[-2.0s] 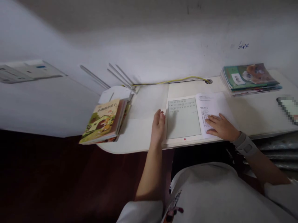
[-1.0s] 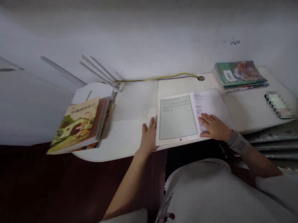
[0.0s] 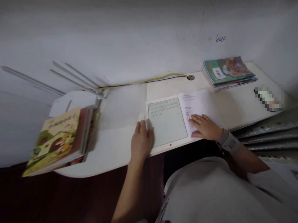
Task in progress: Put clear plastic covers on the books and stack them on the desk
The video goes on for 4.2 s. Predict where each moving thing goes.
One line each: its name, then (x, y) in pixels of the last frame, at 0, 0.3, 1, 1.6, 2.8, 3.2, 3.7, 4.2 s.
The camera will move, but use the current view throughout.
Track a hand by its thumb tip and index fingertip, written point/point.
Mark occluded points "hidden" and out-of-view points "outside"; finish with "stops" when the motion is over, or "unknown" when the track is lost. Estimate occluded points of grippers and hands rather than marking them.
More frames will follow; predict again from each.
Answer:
orange Chinese workbook: (183, 119) (182, 118) (183, 118) (184, 117) (184, 115) (184, 117) (184, 115) (183, 112)
clear plastic book cover: (143, 124) (140, 126) (143, 126) (142, 125) (147, 122) (147, 126) (148, 142) (148, 142)
left hand: (151, 129)/(145, 121) (139, 131)/(135, 122) (138, 131)/(138, 124) (138, 132)/(139, 125) (154, 123)/(147, 116) (147, 123)/(146, 118) (150, 113)/(159, 118) (198, 127)/(197, 113)

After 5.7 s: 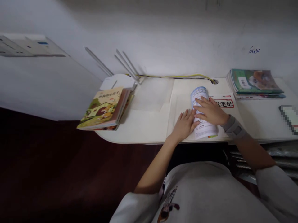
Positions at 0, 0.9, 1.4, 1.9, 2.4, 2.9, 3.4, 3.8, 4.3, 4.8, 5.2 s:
orange Chinese workbook: (213, 113) (214, 114) (211, 114) (211, 116) (209, 115) (210, 116) (207, 116) (206, 117) (206, 117) (206, 118) (206, 120)
clear plastic book cover: (181, 113) (179, 111) (177, 112) (177, 113) (176, 113) (172, 118) (172, 118) (172, 118) (172, 118) (174, 117) (170, 120)
left hand: (198, 123)/(195, 111) (188, 124)/(181, 109) (189, 125)/(185, 111) (188, 125)/(185, 112) (184, 124)/(186, 111) (202, 135)/(208, 126) (196, 135)/(202, 126) (198, 137)/(203, 127) (199, 136)/(205, 128) (183, 128)/(183, 117) (166, 124)/(163, 110)
right hand: (196, 115)/(193, 108) (195, 116)/(195, 109) (192, 104)/(193, 94) (193, 104)/(196, 97) (196, 94)/(198, 86) (200, 105)/(199, 94) (197, 110)/(196, 98) (196, 113)/(194, 102) (194, 113)/(196, 99) (192, 114)/(196, 102) (193, 146)/(197, 125)

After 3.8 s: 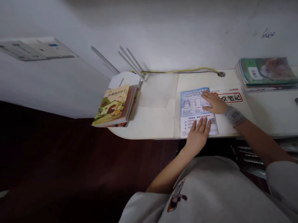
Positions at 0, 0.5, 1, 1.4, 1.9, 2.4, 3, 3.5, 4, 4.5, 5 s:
orange Chinese workbook: (213, 111) (213, 112) (213, 112) (213, 115) (222, 112) (217, 109) (216, 113) stops
clear plastic book cover: (178, 113) (178, 113) (180, 112) (177, 116) (217, 111) (217, 109) (216, 113) stops
left hand: (205, 131)/(210, 122) (206, 131)/(212, 123) (190, 123)/(189, 112) (173, 119)/(169, 105) (206, 119)/(197, 95) (201, 113)/(195, 105) (191, 96)/(189, 97) (189, 94)/(188, 94) (215, 105)/(205, 96) (205, 103)/(202, 96) (215, 103)/(210, 96)
right hand: (202, 108)/(200, 96) (200, 108)/(202, 93) (198, 109)/(202, 96) (201, 141)/(204, 120) (227, 119)/(224, 114) (236, 111)/(244, 101) (234, 92)/(233, 94) (231, 90)/(230, 90) (235, 90)/(231, 89) (210, 103)/(211, 97) (222, 102)/(224, 95)

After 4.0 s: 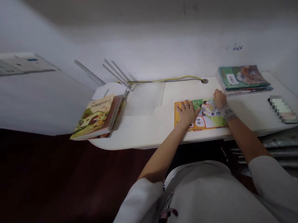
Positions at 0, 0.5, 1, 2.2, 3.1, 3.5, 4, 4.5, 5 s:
left hand: (199, 109)/(190, 102) (190, 108)/(187, 102) (198, 107)/(194, 101) (179, 106)/(176, 106) (180, 102)/(178, 100) (180, 100)/(176, 101) (191, 97)/(191, 100) (192, 99)/(191, 102) (196, 102)/(195, 101)
right hand: (216, 94)/(214, 93) (194, 108)/(195, 102) (206, 106)/(208, 99) (206, 105)/(207, 99) (209, 100)/(208, 98) (211, 96)/(212, 99) (210, 95)/(211, 98) (196, 97)/(197, 100) (197, 98)/(197, 100)

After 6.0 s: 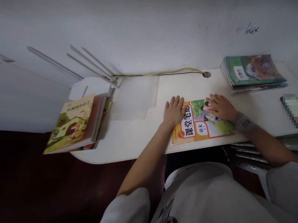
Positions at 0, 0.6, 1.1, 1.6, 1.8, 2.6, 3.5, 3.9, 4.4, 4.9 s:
orange Chinese workbook: (202, 121) (202, 121) (201, 122) (199, 121) (209, 119) (249, 70) (256, 71) stops
clear plastic book cover: (202, 121) (202, 121) (201, 122) (199, 121) (209, 119) (249, 70) (256, 71) stops
clear plastic book cover: (135, 98) (135, 98) (135, 98) (135, 98) (135, 98) (135, 98) (140, 99) (138, 102) (175, 111) (179, 120)
left hand: (186, 106)/(182, 98) (186, 98)/(181, 101) (181, 96)/(177, 104) (178, 116)/(174, 116) (181, 108)/(176, 107) (229, 65)/(229, 64) (168, 98)/(163, 87) (146, 108)/(144, 111) (189, 117)/(184, 117) (159, 129)/(160, 119)
right hand: (207, 111)/(205, 99) (208, 111)/(206, 100) (206, 111)/(206, 100) (208, 109)/(207, 98) (226, 101)/(224, 91) (241, 109)/(238, 107) (242, 111)/(239, 108) (242, 112)/(240, 110) (214, 122)/(209, 116) (176, 140)/(175, 129)

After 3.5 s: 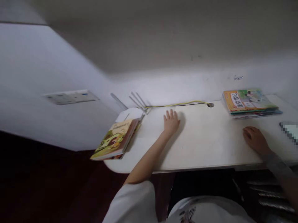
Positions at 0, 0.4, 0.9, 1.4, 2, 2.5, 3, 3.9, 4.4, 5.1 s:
clear plastic book cover: (161, 123) (158, 126) (181, 133) (185, 141) (189, 144) (191, 145) (185, 144) (188, 147) (190, 139) (190, 139)
yellow storybook: (113, 139) (113, 139) (113, 139) (113, 139) (113, 139) (113, 139) (113, 139) (113, 139) (113, 141) (150, 125)
left hand: (180, 122)/(178, 114) (164, 129)/(162, 132) (195, 136)/(191, 137) (171, 146)/(173, 139) (185, 164)/(188, 154) (186, 164)/(188, 157) (185, 164)/(185, 154) (179, 161)/(182, 152) (133, 138)/(122, 133) (138, 132)/(135, 119)
right hand: (244, 134)/(242, 131) (245, 134)/(244, 133) (215, 141)/(211, 136) (184, 157)/(184, 148) (196, 157)/(193, 151) (195, 162)/(200, 147) (201, 147)/(202, 151) (203, 163)/(202, 152) (203, 164)/(202, 152) (200, 162)/(200, 151)

